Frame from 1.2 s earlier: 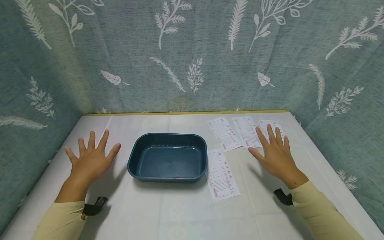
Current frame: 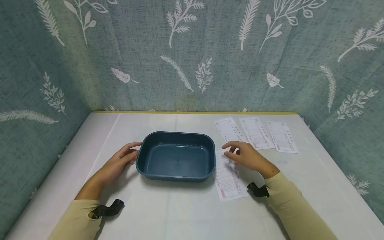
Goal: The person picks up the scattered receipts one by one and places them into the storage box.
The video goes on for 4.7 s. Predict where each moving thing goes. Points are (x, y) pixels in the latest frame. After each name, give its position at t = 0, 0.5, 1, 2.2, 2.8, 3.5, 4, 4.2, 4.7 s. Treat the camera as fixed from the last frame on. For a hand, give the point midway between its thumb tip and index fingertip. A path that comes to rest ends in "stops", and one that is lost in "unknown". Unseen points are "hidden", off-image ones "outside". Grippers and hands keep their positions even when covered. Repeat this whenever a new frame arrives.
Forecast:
white paper receipt with red print: (229, 177) (229, 177) (229, 177) (231, 176) (233, 174) (239, 162) (239, 152) (239, 150) (233, 153)
right hand: (218, 151) (221, 156) (222, 157) (223, 160) (227, 157) (236, 150) (239, 139) (240, 137) (234, 139)

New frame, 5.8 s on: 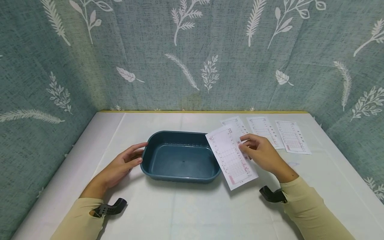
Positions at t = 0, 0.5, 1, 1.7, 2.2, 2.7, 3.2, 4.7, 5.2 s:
white paper receipt with red print: (232, 157) (232, 157) (233, 157) (226, 155) (218, 154) (205, 151) (195, 153) (184, 158) (185, 161)
right hand: (233, 144) (233, 145) (234, 145) (231, 145) (224, 143) (211, 139) (199, 141) (184, 146) (184, 148)

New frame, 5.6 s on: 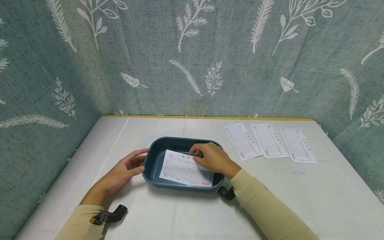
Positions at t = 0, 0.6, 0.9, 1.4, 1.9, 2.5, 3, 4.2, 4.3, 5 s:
right hand: (187, 156) (187, 159) (187, 161) (187, 160) (186, 158) (186, 157) (196, 145) (227, 135) (229, 135) (235, 136)

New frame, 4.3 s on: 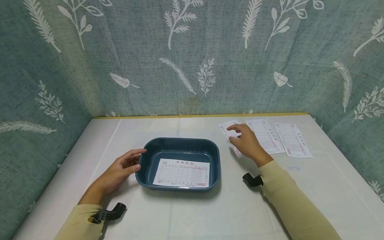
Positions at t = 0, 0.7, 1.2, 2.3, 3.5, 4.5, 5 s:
white paper receipt with red print: (233, 135) (233, 135) (233, 135) (233, 137) (230, 131) (228, 127) (228, 125)
right hand: (223, 133) (229, 134) (231, 137) (233, 135) (235, 127) (235, 123) (234, 121)

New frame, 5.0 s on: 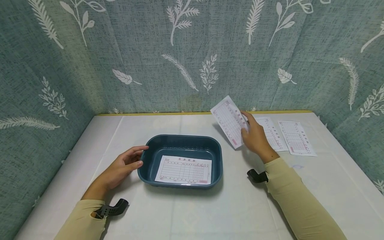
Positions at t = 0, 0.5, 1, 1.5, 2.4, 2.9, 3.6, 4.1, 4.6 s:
white paper receipt with red print: (230, 122) (230, 119) (228, 117) (226, 115) (223, 112) (220, 113) (217, 113) (213, 116) (204, 123)
right hand: (237, 119) (237, 117) (235, 116) (234, 115) (232, 113) (228, 115) (226, 115) (221, 118) (213, 123)

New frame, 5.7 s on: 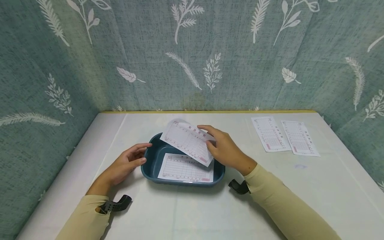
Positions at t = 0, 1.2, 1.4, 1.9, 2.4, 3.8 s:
white paper receipt with red print: (189, 141) (188, 153) (189, 153) (188, 155) (187, 157) (188, 160)
right hand: (197, 134) (192, 146) (192, 148) (193, 150) (192, 154) (197, 143)

